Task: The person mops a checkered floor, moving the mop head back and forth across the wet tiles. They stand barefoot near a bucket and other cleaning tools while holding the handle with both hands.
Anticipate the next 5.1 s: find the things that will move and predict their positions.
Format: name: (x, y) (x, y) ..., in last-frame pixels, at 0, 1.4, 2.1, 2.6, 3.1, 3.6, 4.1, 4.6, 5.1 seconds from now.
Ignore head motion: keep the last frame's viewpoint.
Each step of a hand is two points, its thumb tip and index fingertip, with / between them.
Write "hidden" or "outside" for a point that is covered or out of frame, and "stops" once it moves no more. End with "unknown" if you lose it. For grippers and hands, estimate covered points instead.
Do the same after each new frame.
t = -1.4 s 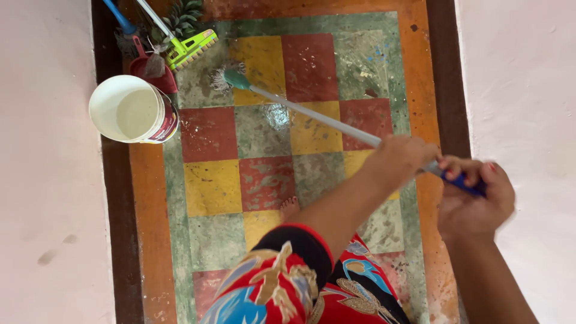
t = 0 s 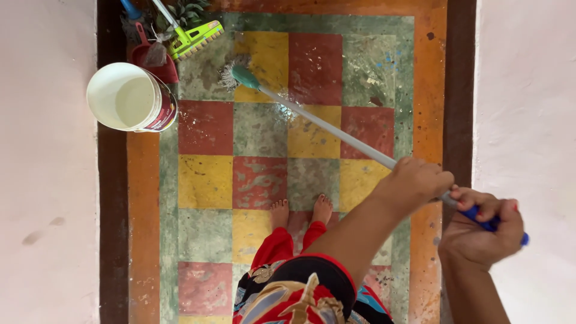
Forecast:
string mop with grey handle, teal head and blue grip: (358, 145) (312, 119) (374, 150) (328, 112) (342, 110) (319, 101) (337, 102) (320, 96) (325, 97)
left hand: (449, 188)/(439, 185) (381, 161)/(383, 159) (457, 191)/(471, 186) (395, 144)/(399, 133) (425, 144)/(429, 136) (386, 130)/(389, 122) (430, 136)/(425, 123) (391, 125)/(395, 118) (400, 131)/(399, 118)
right hand: (511, 205)/(486, 224) (427, 168)/(413, 179) (533, 206)/(512, 221) (447, 140)/(431, 154) (518, 134)/(476, 153) (441, 125)/(423, 140) (518, 113)/(477, 140) (452, 116)/(436, 133) (477, 108)/(450, 130)

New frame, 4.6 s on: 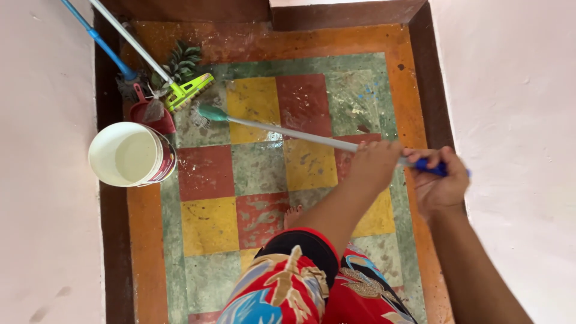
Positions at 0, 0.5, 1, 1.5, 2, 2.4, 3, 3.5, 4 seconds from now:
string mop with grey handle, teal head and blue grip: (326, 140) (332, 142) (359, 156) (334, 142) (388, 148) (353, 146) (405, 132) (411, 148) (376, 141)
left hand: (393, 160)/(396, 152) (404, 165)/(401, 154) (417, 181)/(422, 172) (393, 164)/(397, 153) (455, 170)/(459, 160) (414, 170)/(416, 160) (471, 143)/(475, 134) (456, 169)/(470, 160) (421, 161)/(427, 153)
right hand: (450, 150)/(438, 166) (471, 144)/(452, 164) (501, 161)/(481, 181) (461, 147)/(441, 163) (545, 149)/(520, 171) (477, 154)/(463, 168) outside/(557, 138) (558, 149)/(544, 176) (496, 141)/(484, 160)

